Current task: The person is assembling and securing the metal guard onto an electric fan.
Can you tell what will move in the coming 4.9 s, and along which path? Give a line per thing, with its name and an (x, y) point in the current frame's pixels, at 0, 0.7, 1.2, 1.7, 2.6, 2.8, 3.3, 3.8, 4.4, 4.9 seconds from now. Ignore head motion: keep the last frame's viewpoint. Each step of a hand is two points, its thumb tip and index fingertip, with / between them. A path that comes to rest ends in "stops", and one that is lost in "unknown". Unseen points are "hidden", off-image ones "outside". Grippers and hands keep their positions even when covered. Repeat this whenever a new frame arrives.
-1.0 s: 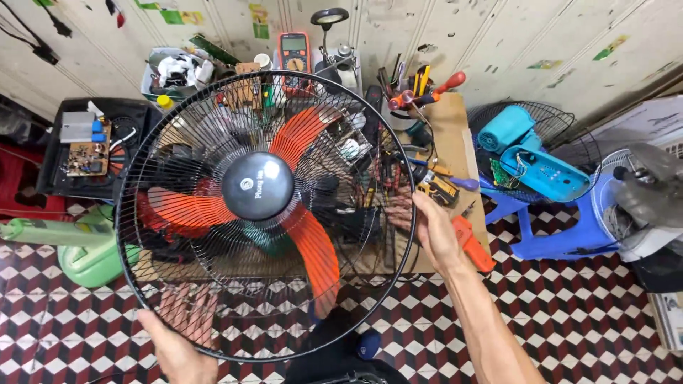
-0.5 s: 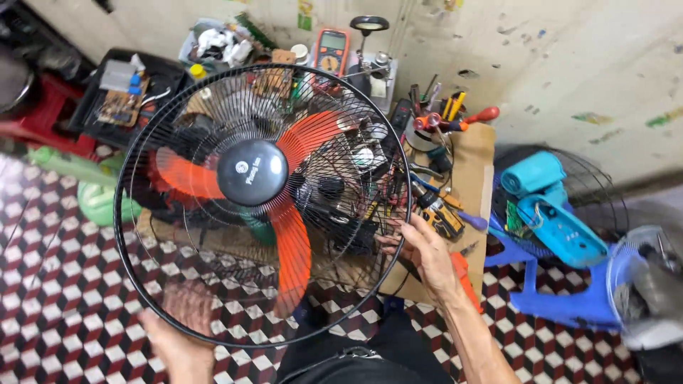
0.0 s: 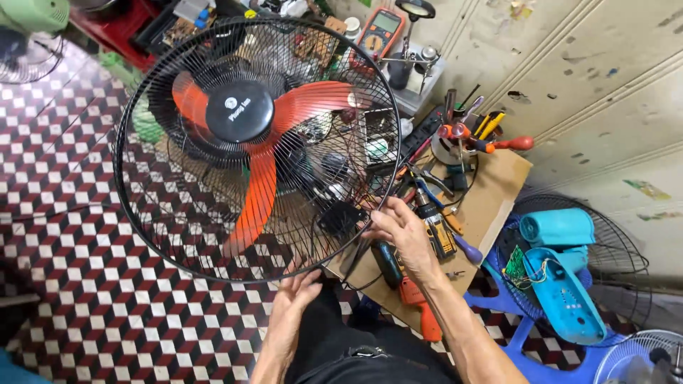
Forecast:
black electric fan with orange blades and wire guard: (252, 141) (244, 146) (243, 143) (255, 136) (255, 136) (255, 136) (255, 129) (252, 130) (256, 144) (255, 156)
black power cord: (356, 286) (356, 286) (362, 278) (349, 287) (333, 293) (337, 295) (419, 267) (450, 273) (473, 172) (480, 168)
left hand: (314, 287)/(302, 259) (288, 290)/(287, 264) (294, 286)/(292, 270) (322, 283)/(324, 285) (327, 267)/(331, 273) (311, 256)/(319, 258) (283, 244)/(291, 245) (319, 258)/(312, 258) (330, 226)/(306, 208) (336, 212)/(296, 198)
right hand: (379, 213)/(373, 203) (366, 224)/(370, 221) (360, 241)/(359, 237) (354, 258)/(352, 268) (338, 322)/(327, 299) (350, 322)/(348, 316) (454, 279)/(459, 276) (442, 225)/(447, 207) (408, 141)/(417, 140) (416, 139)/(418, 140)

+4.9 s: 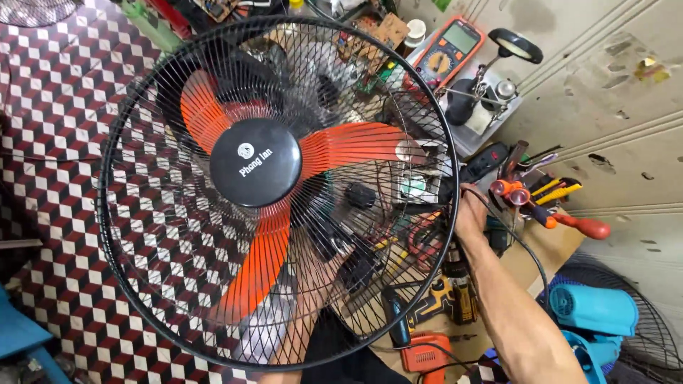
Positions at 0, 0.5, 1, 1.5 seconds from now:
black electric fan with orange blades and wire guard: (269, 183) (276, 173) (281, 172) (284, 166)
black power cord: (525, 247) (533, 268) hidden hidden
right hand: (456, 187)/(458, 187) (404, 254)/(404, 249) (367, 260)/(365, 263) (380, 254)/(374, 262)

